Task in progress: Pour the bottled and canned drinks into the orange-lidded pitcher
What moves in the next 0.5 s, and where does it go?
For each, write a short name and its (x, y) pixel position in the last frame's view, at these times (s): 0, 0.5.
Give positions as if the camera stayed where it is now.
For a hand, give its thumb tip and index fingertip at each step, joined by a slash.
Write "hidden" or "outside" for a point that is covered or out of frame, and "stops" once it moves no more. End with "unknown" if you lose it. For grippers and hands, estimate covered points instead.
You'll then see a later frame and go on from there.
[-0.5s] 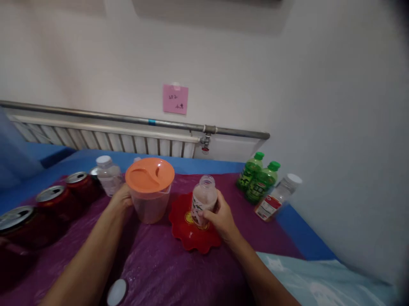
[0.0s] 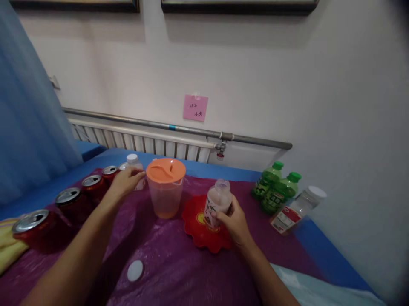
right hand: (213, 211)/(219, 191) (212, 220)/(220, 193)

